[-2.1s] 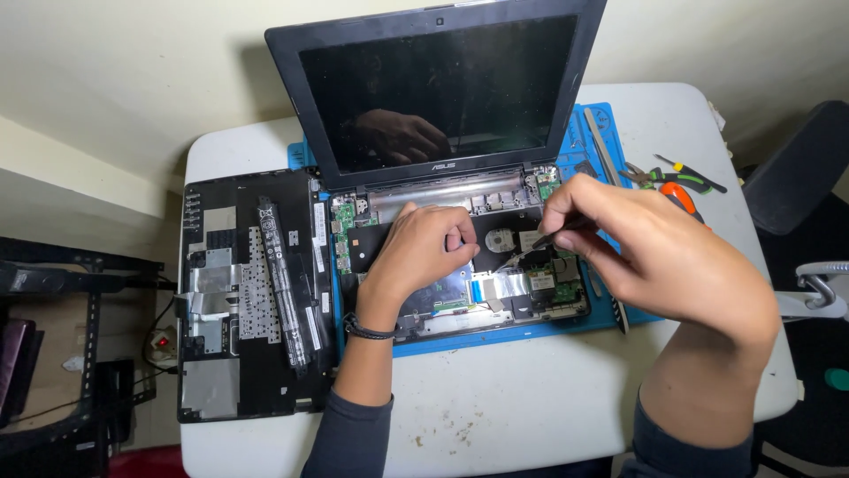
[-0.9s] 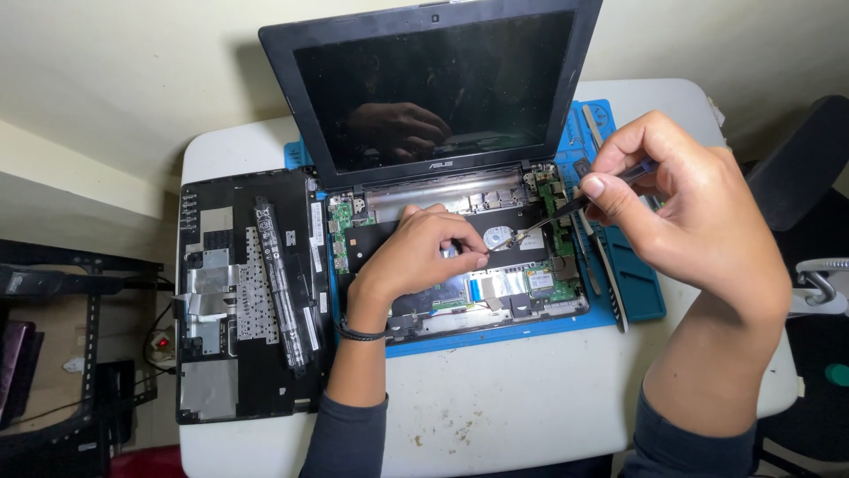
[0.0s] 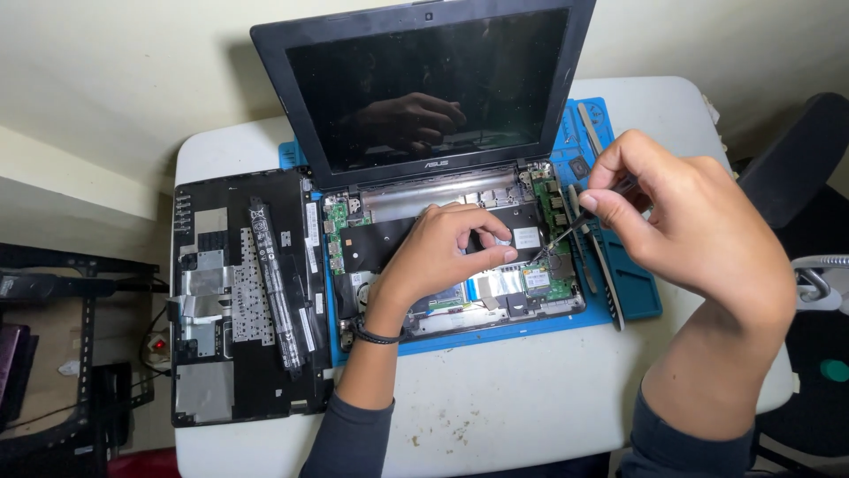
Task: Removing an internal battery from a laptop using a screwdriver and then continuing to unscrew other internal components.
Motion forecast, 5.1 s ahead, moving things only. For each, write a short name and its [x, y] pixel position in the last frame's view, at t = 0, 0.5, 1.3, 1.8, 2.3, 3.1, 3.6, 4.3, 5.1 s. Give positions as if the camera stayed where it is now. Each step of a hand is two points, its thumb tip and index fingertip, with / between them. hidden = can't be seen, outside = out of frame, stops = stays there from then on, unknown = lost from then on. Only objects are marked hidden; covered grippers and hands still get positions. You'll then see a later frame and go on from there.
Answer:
black precision screwdriver with blue cap: [584, 219] [583, 216] [578, 224] [567, 228] [573, 220] [590, 199] [582, 201] [573, 199] [574, 189]
left hand: [514, 253]/[510, 243] [515, 246]/[514, 246] [561, 238]/[580, 230] [572, 239]/[550, 233] [586, 232]/[570, 230] [567, 218]/[569, 207] [577, 223]/[559, 221] [567, 224]/[558, 218] [572, 219]/[559, 208]
right hand: [595, 198]/[599, 196] [591, 198]/[595, 195] [592, 212]/[591, 213] [615, 226]/[584, 232] [591, 202]/[596, 213] [586, 202]/[564, 165] [588, 198]/[572, 146] [567, 193]/[557, 154] [578, 185]/[572, 132]

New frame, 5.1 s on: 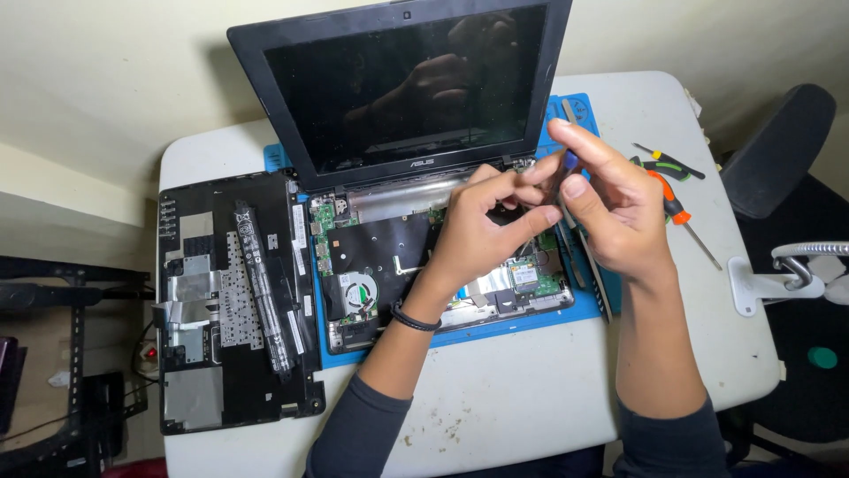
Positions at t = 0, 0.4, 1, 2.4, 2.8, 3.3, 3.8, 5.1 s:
black precision screwdriver with blue cap: [556, 183] [551, 183] [581, 180] [511, 182] [485, 169] [484, 174] [484, 178] [520, 193]
left hand: [556, 214]/[543, 203] [554, 212]/[534, 202] [499, 245]/[509, 233] [470, 213]/[482, 220] [451, 209]/[463, 219] [452, 211]/[464, 221] [452, 211]/[465, 222] [477, 217]/[494, 224]
right hand: [559, 180]/[552, 127] [552, 181]/[546, 126] [614, 142]/[646, 92] [547, 228]/[542, 222] [544, 264]/[541, 266] [532, 260]/[545, 268] [532, 261]/[546, 270] [526, 220]/[518, 185]

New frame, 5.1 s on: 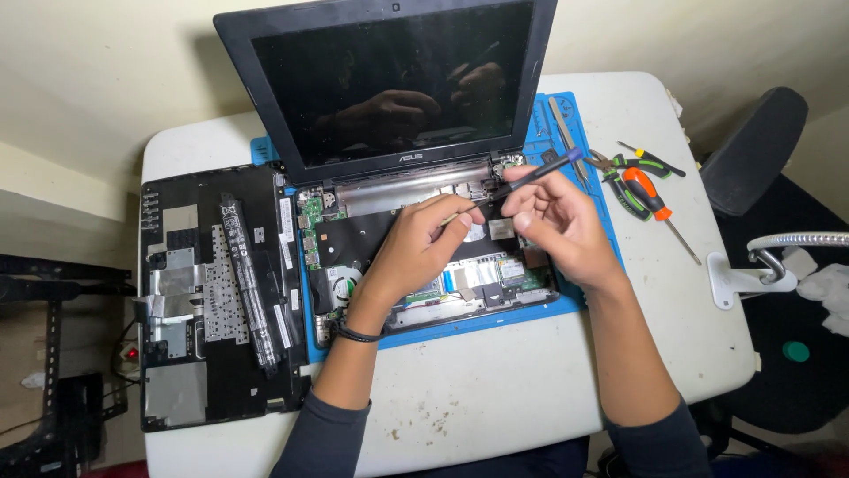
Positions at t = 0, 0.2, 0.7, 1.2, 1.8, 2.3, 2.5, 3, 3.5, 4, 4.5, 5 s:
black precision screwdriver with blue cap: [511, 187] [537, 200] [588, 218] [587, 221] [570, 222] [571, 218] [572, 208] [571, 207] [571, 203] [570, 207] [578, 199] [594, 206]
left hand: [468, 211]/[485, 218] [491, 228]/[507, 222] [502, 253]/[511, 249] [515, 237]/[525, 239] [554, 234]/[567, 229] [562, 233]/[553, 231] [565, 230]/[553, 218] [565, 230]/[559, 217] [562, 228]/[554, 219] [561, 226]/[556, 212] [560, 228]/[560, 214] [504, 251]/[517, 251]
right hand: [517, 214]/[509, 180] [577, 181]/[548, 185] [627, 188]/[595, 204] [615, 204]/[586, 214] [585, 225]/[554, 226] [589, 214]/[549, 219] [572, 213]/[574, 163] [570, 216]/[584, 170] [575, 200]/[579, 164] [586, 198]/[593, 148] [572, 191]/[605, 140] [626, 179]/[676, 138]

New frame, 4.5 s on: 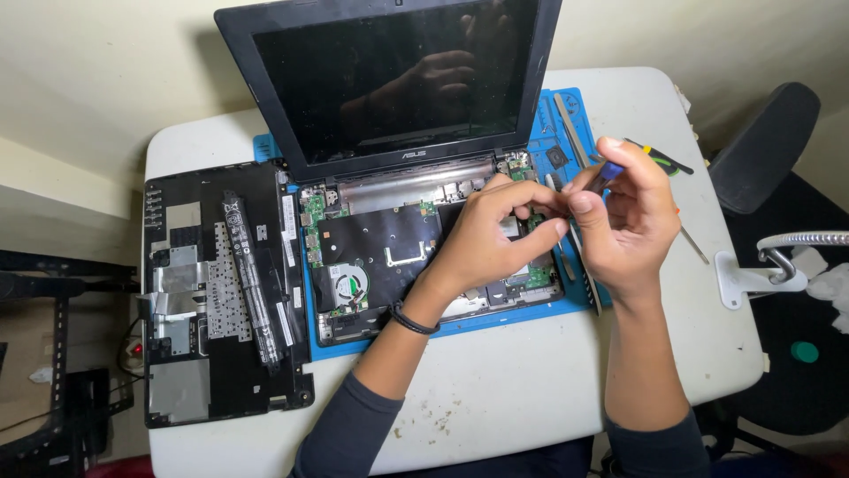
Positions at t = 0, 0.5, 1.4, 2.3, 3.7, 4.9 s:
black precision screwdriver with blue cap: [581, 195] [597, 202] [578, 195] [571, 185] stops
small wireless card with white label: [517, 275] [517, 275] [517, 275] [517, 275] [509, 267] [489, 261]
left hand: [563, 225]/[563, 211] [506, 249]/[519, 249] [524, 248]/[502, 228] [498, 271]/[523, 262] [499, 263]/[513, 258] [483, 265]/[489, 258]
right hand: [575, 188]/[608, 135] [630, 175]/[681, 133] [612, 167]/[654, 133] [637, 159]/[655, 147] [633, 155]/[648, 142] [629, 158]/[641, 149]

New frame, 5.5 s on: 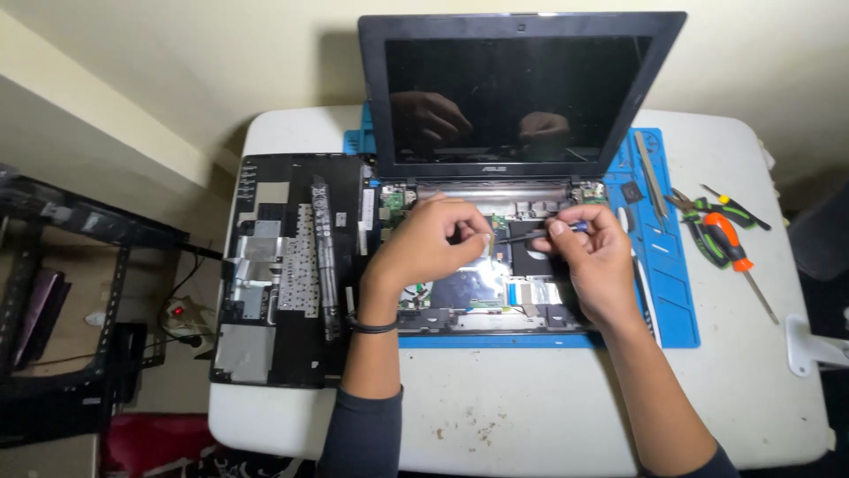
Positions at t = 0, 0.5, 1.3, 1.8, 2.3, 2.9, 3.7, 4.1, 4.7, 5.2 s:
black precision screwdriver with blue cap: [533, 235] [538, 236] [538, 239] [538, 240] [540, 228] [532, 215] [526, 215] [520, 212] [519, 202] [554, 212]
small wireless card with white label: [488, 243] [496, 236] [405, 226] [351, 249] [358, 246] stops
left hand: [485, 243]/[487, 241] [488, 240]/[485, 236] [517, 238]/[511, 217] [532, 250]/[519, 228] [517, 234]/[514, 230] [536, 222]/[531, 212] [531, 219]/[528, 214] [528, 215]/[525, 210] [519, 208]/[516, 203] [550, 222]/[552, 209]
right hand: [556, 225]/[566, 216] [522, 249]/[522, 223] [418, 226]/[409, 201] [361, 243]/[349, 240] [405, 232]/[392, 225] [603, 218]/[603, 200] [575, 211]/[585, 211] [580, 207]/[583, 211] [531, 223]/[529, 215] [586, 199]/[567, 192]

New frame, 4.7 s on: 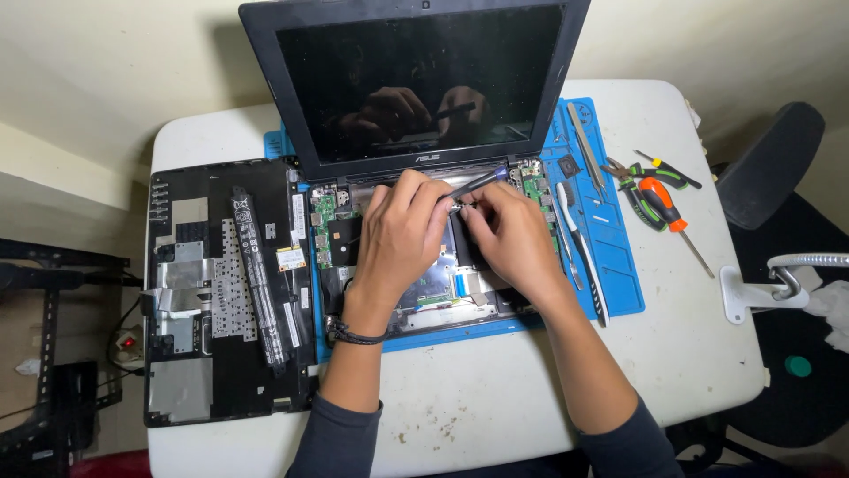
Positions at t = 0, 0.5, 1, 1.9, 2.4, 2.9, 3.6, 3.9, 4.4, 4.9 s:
black precision screwdriver with blue cap: [451, 193] [487, 199] [654, 184] [600, 164] [586, 134] [590, 130] [597, 151] [595, 148] [603, 148] [604, 147]
left hand: [451, 199]/[449, 194] [482, 211]/[484, 197] [541, 255]/[515, 175] [491, 228]/[478, 239] stops
right hand: [470, 211]/[467, 203] [518, 182]/[500, 176] [725, 186]/[706, 185] [641, 149]/[622, 151] [614, 122]/[610, 113] [617, 97]/[618, 112] [629, 139]/[619, 138] [629, 144]/[605, 136] [613, 130]/[633, 129] [635, 140]/[622, 137]

